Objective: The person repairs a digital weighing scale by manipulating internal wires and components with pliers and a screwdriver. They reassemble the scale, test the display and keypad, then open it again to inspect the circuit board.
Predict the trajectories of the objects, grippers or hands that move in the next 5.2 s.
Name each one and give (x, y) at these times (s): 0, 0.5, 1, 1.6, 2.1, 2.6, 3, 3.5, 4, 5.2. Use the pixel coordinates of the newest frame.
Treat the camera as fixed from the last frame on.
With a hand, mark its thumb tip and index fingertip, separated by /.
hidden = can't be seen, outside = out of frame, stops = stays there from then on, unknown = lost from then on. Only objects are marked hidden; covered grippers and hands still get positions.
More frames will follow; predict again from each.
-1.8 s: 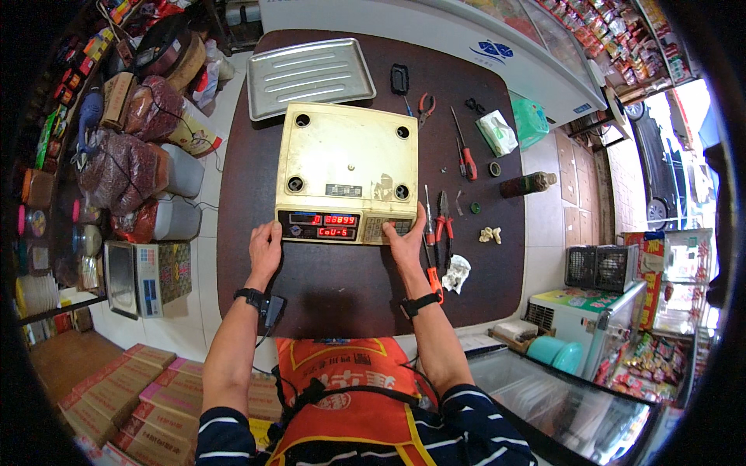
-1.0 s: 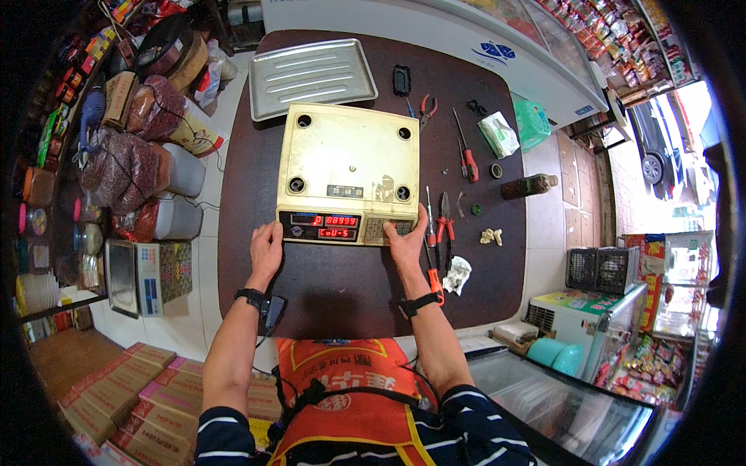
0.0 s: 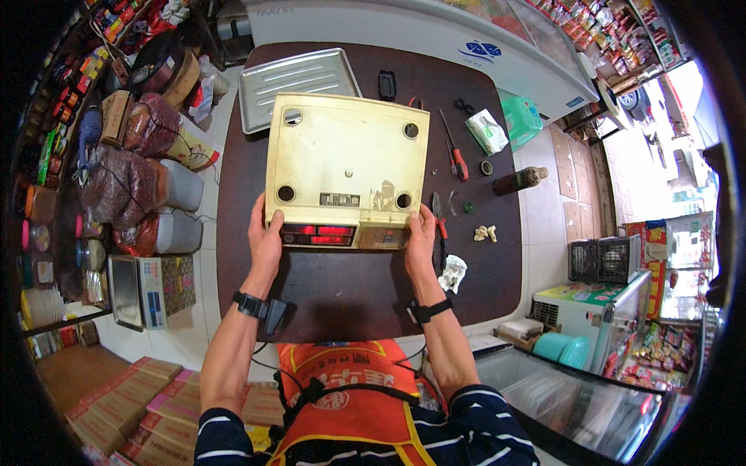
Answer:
cream plastic scale top cover with green circuit board: (346, 170) (342, 300) (336, 319) (334, 324) stops
left hand: (280, 212)/(266, 193) (278, 296)/(267, 293) (273, 299)/(269, 300) (270, 306)/(272, 299) (264, 296)/(270, 289) (312, 288)/(325, 277) (343, 289)/(356, 263) (354, 292)/(364, 262) (380, 277)/(383, 251) (365, 269)/(380, 249)
right hand: (413, 211)/(412, 203) (407, 265)/(402, 267) (397, 294)/(397, 263) (386, 270)/(386, 259) stops

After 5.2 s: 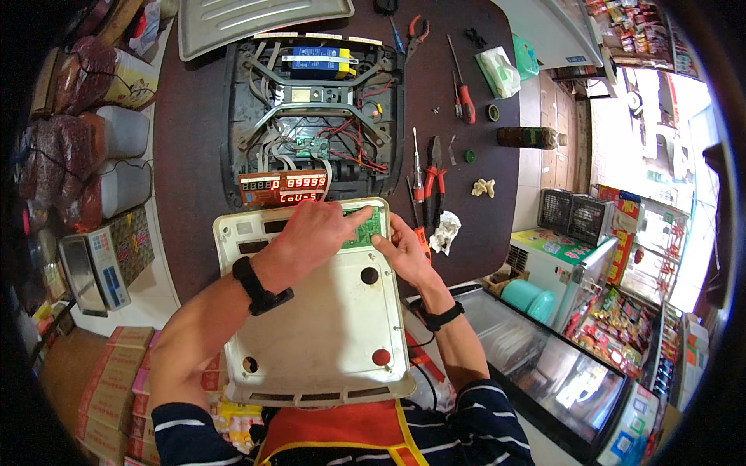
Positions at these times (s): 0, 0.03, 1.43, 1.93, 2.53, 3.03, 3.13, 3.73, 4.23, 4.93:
left hand: (346, 234)/(365, 209) (345, 233)/(364, 210) (342, 229)/(355, 211) (312, 258)/(324, 232) (309, 268)/(318, 235) (323, 265)/(324, 233) (326, 264)/(325, 234) (318, 266)/(320, 236) (319, 254)/(316, 239) (309, 260)/(308, 243)

